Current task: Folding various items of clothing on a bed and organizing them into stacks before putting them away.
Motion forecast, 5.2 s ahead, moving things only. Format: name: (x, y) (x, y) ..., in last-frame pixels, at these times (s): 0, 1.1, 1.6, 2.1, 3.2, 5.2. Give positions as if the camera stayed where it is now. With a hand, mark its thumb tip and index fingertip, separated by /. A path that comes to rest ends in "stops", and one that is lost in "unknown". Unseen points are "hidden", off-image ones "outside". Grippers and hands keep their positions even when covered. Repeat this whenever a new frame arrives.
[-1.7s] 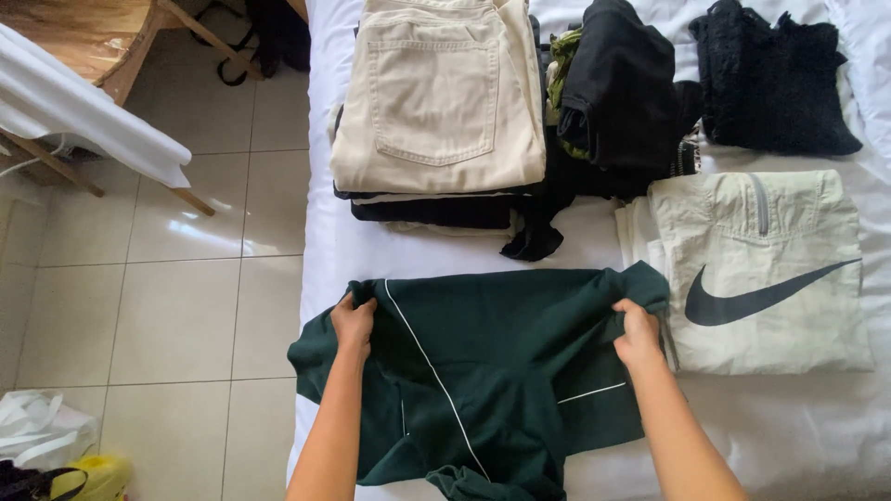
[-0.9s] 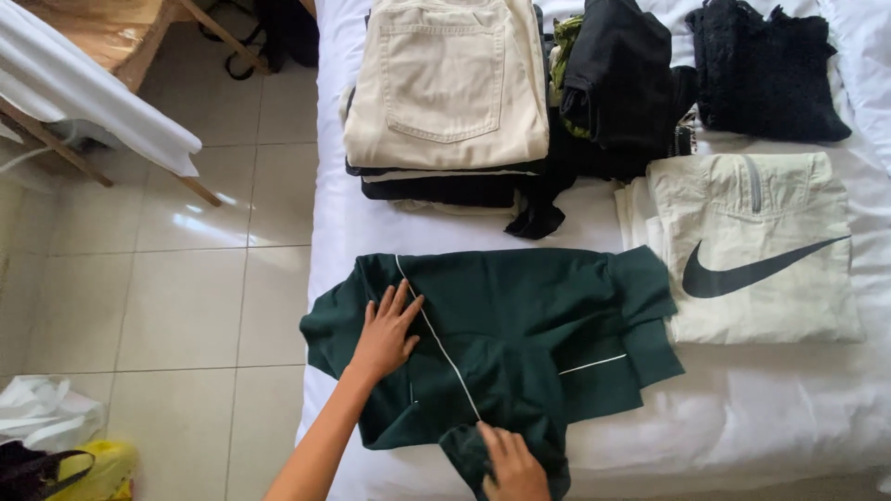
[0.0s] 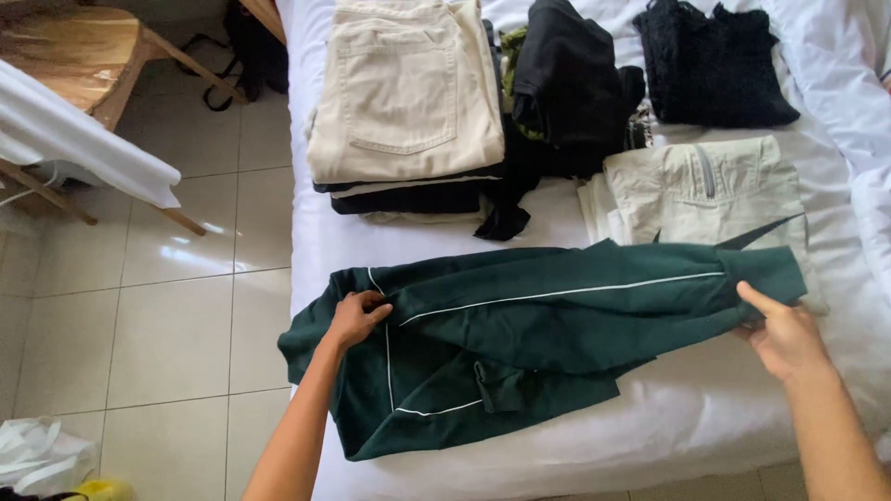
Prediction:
dark green zip jacket with white piping: (508, 334) (502, 334) (502, 335) (504, 337) (498, 355) (508, 372)
left hand: (389, 305)/(384, 299) (505, 425)/(482, 361) (483, 423)/(480, 411) (491, 433)/(478, 379) outside outside/(368, 498)
right hand: (738, 285)/(740, 269) (577, 378)/(579, 398) (526, 413)/(485, 377) (534, 383)/(509, 372) outside/(556, 481) (664, 443)/(647, 441)

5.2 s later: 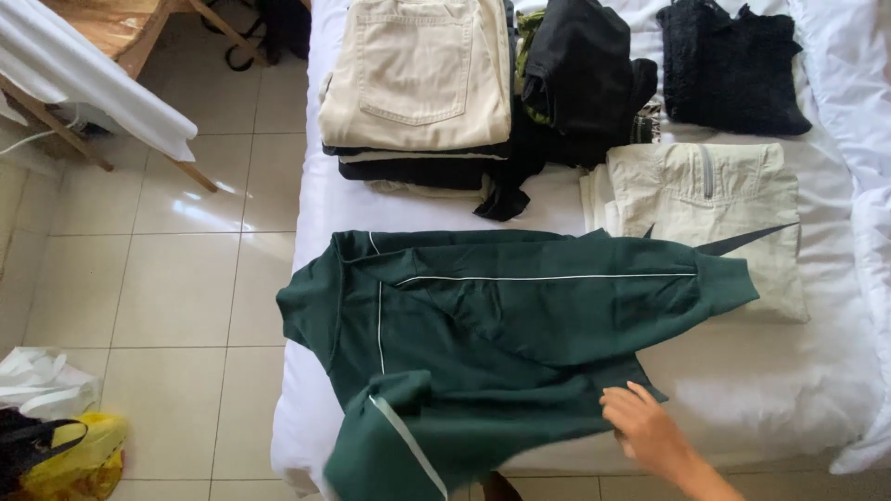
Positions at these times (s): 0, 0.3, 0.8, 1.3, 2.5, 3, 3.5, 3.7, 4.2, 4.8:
dark green zip jacket with white piping: (487, 341) (482, 303) (484, 303) (483, 305) (470, 305) (479, 299) (485, 299) (496, 307) stops
left hand: (367, 465)/(343, 441) (418, 252)/(416, 220) (389, 332)/(378, 335) (356, 357)/(348, 361) (387, 322)/(372, 324) (384, 323)/(369, 319) (354, 334)/(355, 327) (352, 344)/(354, 332) (339, 361)/(348, 356) (405, 327)/(397, 328)
right hand: (627, 421)/(610, 418) (613, 363)/(602, 340) (641, 367)/(640, 357) (626, 325)/(632, 321) (398, 225)/(396, 216) (601, 58)/(623, 51) (723, 170)/(719, 162) (725, 272)/(727, 264) (717, 300)/(731, 290) (711, 296)/(736, 286)

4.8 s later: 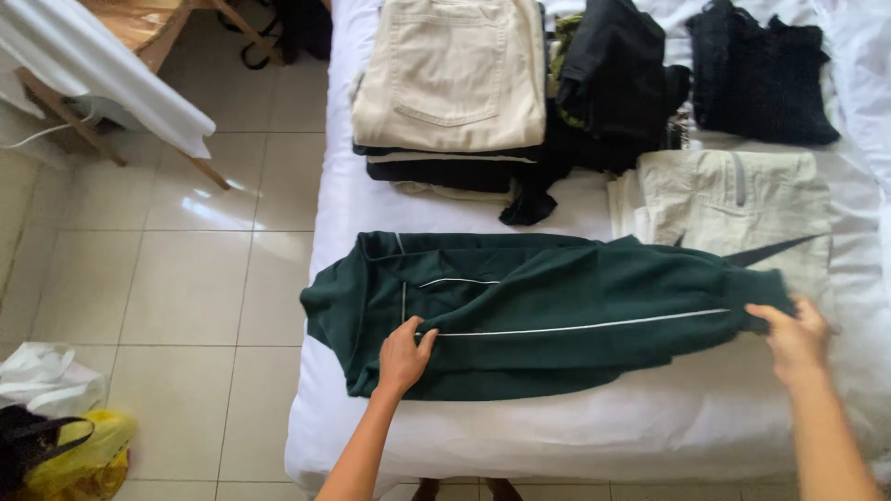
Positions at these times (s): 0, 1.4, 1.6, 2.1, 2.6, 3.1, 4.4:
dark green zip jacket with white piping: (522, 316) (488, 319) (485, 317) (485, 314) (479, 315) (588, 313) (589, 319)
left hand: (435, 330)/(426, 331) (549, 303)/(534, 277) (543, 301)/(516, 265) (322, 311)/(314, 333) (322, 296)/(336, 291) (699, 312)/(699, 271) (526, 241)/(510, 237)
right hand: (748, 305)/(774, 295) (570, 331)/(585, 294) (565, 337)/(581, 299) (510, 311)/(530, 279) (404, 395)/(405, 350) (586, 373)/(588, 360) (602, 395)/(588, 401)

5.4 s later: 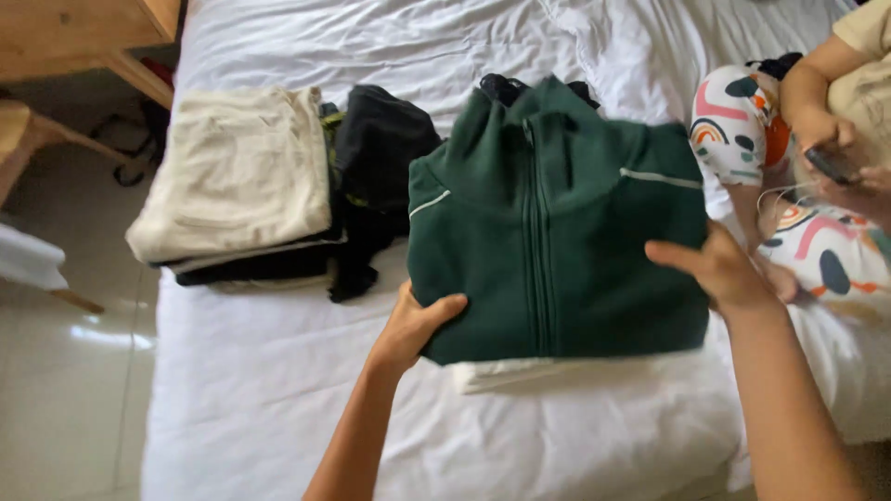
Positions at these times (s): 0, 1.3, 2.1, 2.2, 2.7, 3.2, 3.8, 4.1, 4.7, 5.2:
dark green zip jacket with white piping: (554, 237) (537, 280) (541, 273) (544, 273) (543, 278) (542, 278) (546, 279) (540, 283) stops
left hand: (464, 297)/(458, 275) (442, 285)/(450, 284) (458, 239)/(463, 252) (448, 244)/(450, 254) (465, 320)/(478, 342) (468, 341)/(477, 354) (451, 336)/(459, 344) (460, 354)/(467, 359) (457, 299)/(454, 292) (451, 282)/(449, 275)
right hand: (646, 250)/(645, 205) (614, 237)/(607, 243) (616, 211)/(606, 216) (620, 205)/(614, 211) (632, 283)/(616, 299) (638, 303)/(625, 304) (654, 295)/(651, 303) (643, 311)/(639, 314) (610, 261)/(607, 254) (613, 255)/(601, 253)

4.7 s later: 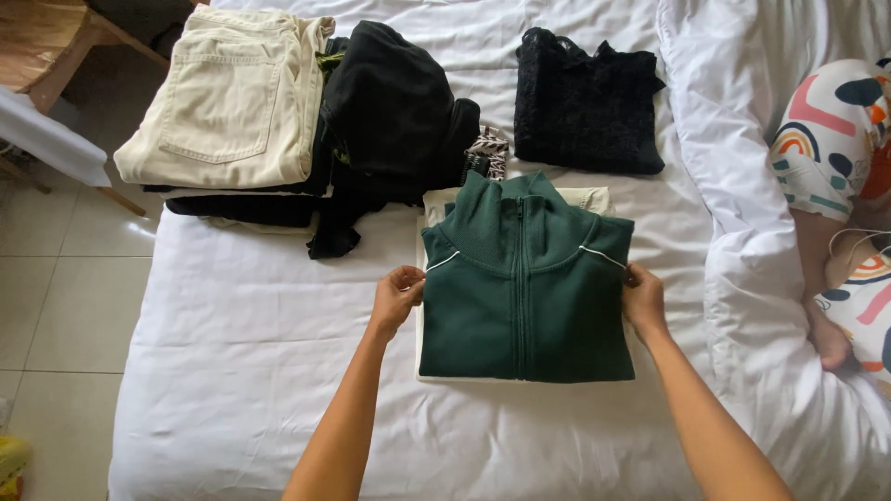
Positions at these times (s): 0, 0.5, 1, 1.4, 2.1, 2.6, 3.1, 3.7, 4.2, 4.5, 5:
left hand: (428, 280)/(428, 272) (426, 261)/(426, 253) (429, 270)/(431, 266) (431, 267)/(433, 264) (422, 253)/(427, 262) (430, 243)/(426, 257) (420, 252)/(414, 261) (428, 329)/(421, 341) (532, 304)/(504, 264) (526, 298)/(505, 258) (523, 296)/(504, 255)
right hand: (612, 274)/(611, 266) (614, 270)/(602, 263) (622, 270)/(600, 264) (612, 262)/(599, 262) (612, 256)/(609, 260) (627, 241)/(608, 258) (604, 240)/(621, 247) (618, 332)/(626, 352) (539, 274)/(556, 243) (525, 272)/(537, 241) (531, 273)/(553, 245)

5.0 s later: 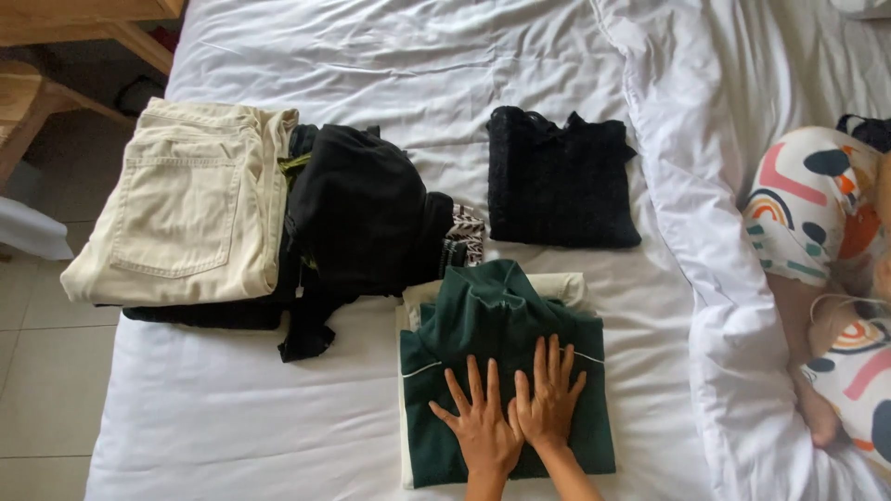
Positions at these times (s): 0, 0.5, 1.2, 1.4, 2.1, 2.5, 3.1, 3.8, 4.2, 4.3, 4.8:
dark green zip jacket with white piping: (504, 380) (505, 369) (508, 375) (508, 380) (509, 378) (509, 373) (511, 376) (515, 372) (511, 368) (511, 361) (510, 374)
left hand: (513, 398)/(491, 358) (510, 390)/(489, 352) (514, 408)/(482, 363) (500, 451)/(465, 396) (397, 488)/(408, 475) (415, 482)/(412, 466) (419, 486)/(420, 460) (400, 464)/(406, 466) (416, 471)/(414, 465) (420, 478)/(415, 466) (364, 496)/(365, 475)
right hand: (519, 371)/(541, 338) (518, 367)/(542, 334) (519, 381)/(556, 340) (541, 408)/(577, 367) (626, 473)/(618, 477) (635, 468)/(623, 459) (639, 467)/(617, 473) (639, 466)/(625, 455) (619, 463)/(612, 453) (617, 466)/(612, 446) (618, 475)/(639, 440)

